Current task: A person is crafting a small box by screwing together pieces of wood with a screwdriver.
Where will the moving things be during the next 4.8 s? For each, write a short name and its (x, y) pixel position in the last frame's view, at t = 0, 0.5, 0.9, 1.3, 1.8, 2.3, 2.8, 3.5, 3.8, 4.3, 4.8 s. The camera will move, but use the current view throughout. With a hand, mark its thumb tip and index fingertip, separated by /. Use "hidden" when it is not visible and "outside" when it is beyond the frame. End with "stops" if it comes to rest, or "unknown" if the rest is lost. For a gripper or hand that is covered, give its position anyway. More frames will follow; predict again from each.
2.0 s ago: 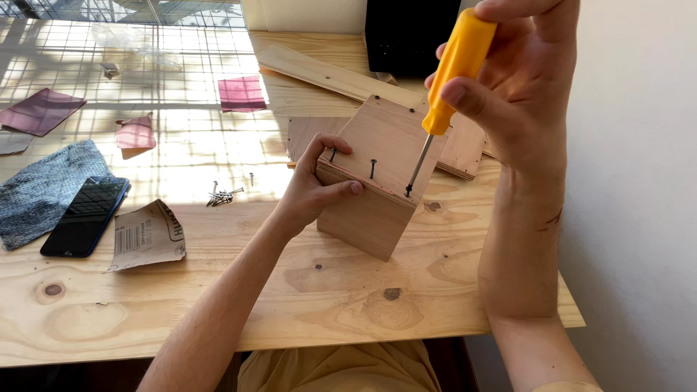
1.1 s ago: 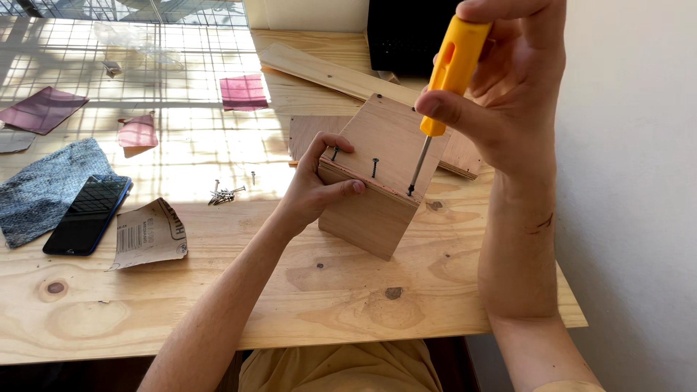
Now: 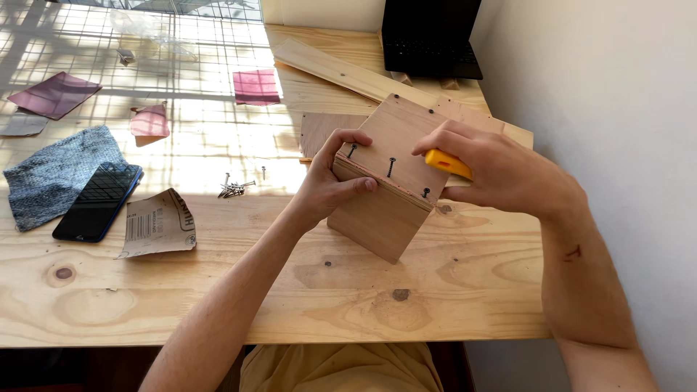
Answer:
yellow screwdriver: (444, 162) (460, 140) (459, 137) (454, 150) (538, 104) (453, 64) (445, 70) (442, 73) (441, 73) (431, 79) (431, 84)
left hand: (377, 182)/(366, 148) (372, 169)/(361, 137) (374, 165)/(354, 126) (380, 176)/(359, 149) (378, 184)/(354, 160) (384, 192)/(355, 161) (387, 190)/(353, 159) (386, 197)/(351, 160) stops
right hand: (441, 190)/(416, 154) (456, 169)/(442, 138) (451, 168)/(442, 136) (454, 184)/(435, 145) (568, 79)/(545, 31) (476, 6)/outside (462, 13)/outside (446, 15)/outside (435, 39)/(478, 0) (463, 41)/outside (454, 52)/(464, 3)

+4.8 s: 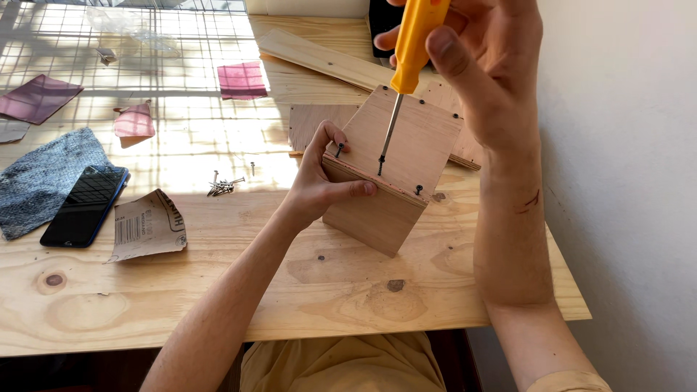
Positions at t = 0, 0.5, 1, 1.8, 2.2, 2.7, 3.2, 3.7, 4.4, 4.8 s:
right hand: (431, 31)/outside (457, 25)/outside (426, 34)/outside (407, 50)/outside (425, 16)/outside (421, 17)/outside (435, 46)/outside (423, 45)/outside (409, 44)/outside (397, 61)/outside

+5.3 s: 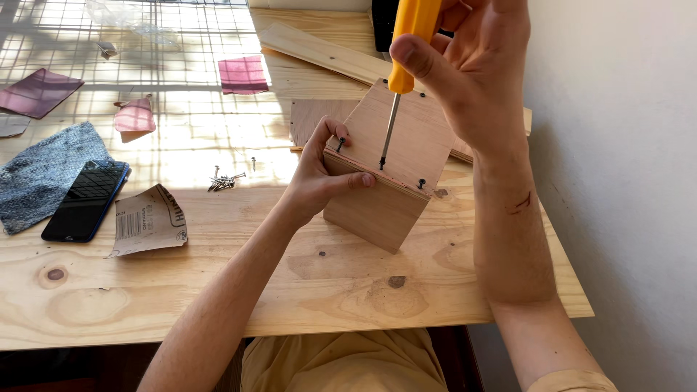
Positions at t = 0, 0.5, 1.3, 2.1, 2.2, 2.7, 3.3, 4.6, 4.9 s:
yellow screwdriver: (404, 66) (390, 38) (382, 43) (380, 49) (373, 47) (355, 48) (367, 46) stops
left hand: (373, 180)/(339, 147) (375, 179)/(339, 149) (374, 178)/(340, 151) (373, 179)/(340, 150) (373, 178)/(339, 150) (372, 182)/(341, 154) (359, 161)/(343, 151) stops
right hand: (393, 41)/outside outside (385, 6)/outside (375, 35)/outside (361, 47)/outside (339, 37)/outside (349, 11)/outside (361, 14)/outside (362, 15)/outside

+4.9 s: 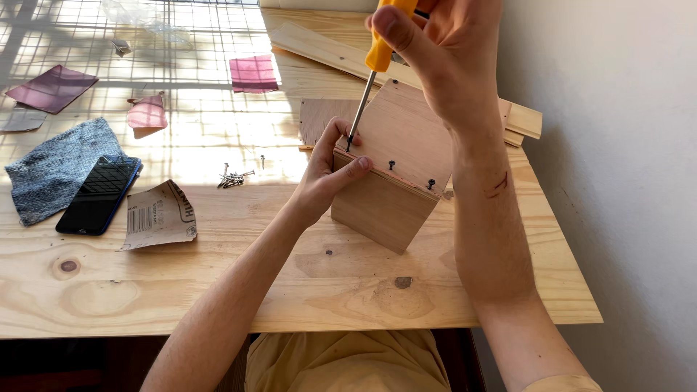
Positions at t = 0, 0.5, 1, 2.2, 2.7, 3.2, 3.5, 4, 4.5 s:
yellow screwdriver: (382, 48) (376, 48) (377, 48) (402, 23) (394, 35) (386, 49) (380, 59) (385, 62) (390, 55)
partly assembled wooden box: (394, 169) (395, 169) (395, 169) (406, 168) (418, 161) (406, 174) (397, 184) (399, 184) (405, 183)
left hand: (368, 160)/(351, 150) (368, 162)/(350, 149) (368, 159)/(352, 149) (354, 134)/(370, 134) (367, 111)/(383, 114) (352, 144)/(370, 141) (341, 168)/(347, 152) (342, 173)/(348, 191) (348, 174)/(345, 198)
right hand: (377, 15)/outside (380, 14)/outside (386, 14)/outside outside unknown

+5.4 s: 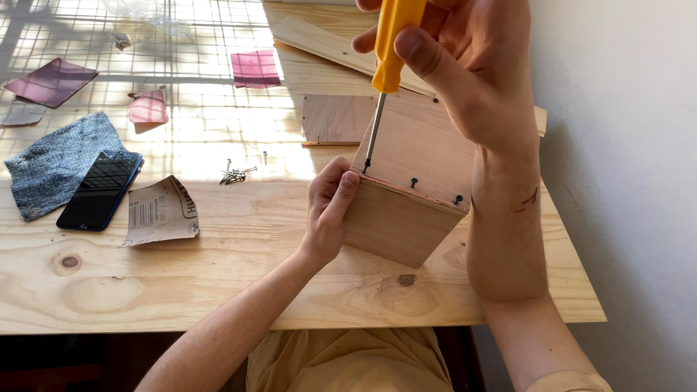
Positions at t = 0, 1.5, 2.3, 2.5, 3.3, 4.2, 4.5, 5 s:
yellow screwdriver: (391, 61) (411, 63) (453, 25) (429, 41) (507, 70) (460, 211) (460, 207) (456, 216)
partly assembled wooden box: (411, 182) (412, 182) (432, 179) (426, 180) (358, 160) (312, 166) stops
left hand: (353, 172)/(352, 194) (360, 186)/(363, 191) (396, 182)/(371, 194) (388, 185)/(387, 184) (336, 152)/(339, 125) (353, 217)/(344, 205) (367, 223)/(343, 199) (369, 209)/(345, 200)
right hand: (396, 36)/outside (406, 29)/outside outside (444, 5)/outside (500, 88)/(549, 33) (461, 223)/(453, 200) (465, 213)/(451, 199) (462, 218)/(454, 228)

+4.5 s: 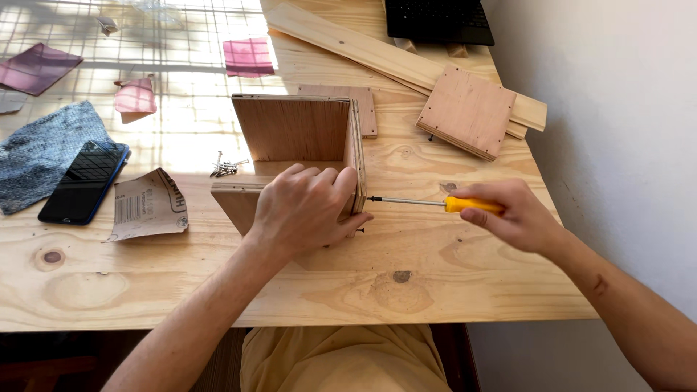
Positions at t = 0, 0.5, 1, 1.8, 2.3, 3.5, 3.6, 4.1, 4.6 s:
partly assembled wooden box: (300, 160) (301, 160) (298, 159) (301, 156) (309, 135) stops
left hand: (360, 219)/(335, 195) (361, 205)/(337, 196) (361, 203)/(337, 195) (362, 202)/(341, 194) (362, 182)/(341, 170) stops
right hand: (461, 209)/(447, 195) (457, 214)/(448, 225) (452, 222)/(450, 216) (451, 214)/(452, 212) (451, 208)/(456, 191) (443, 206)/(453, 201) (450, 206)/(459, 193) (450, 200)/(455, 185) (444, 196)/(458, 194)

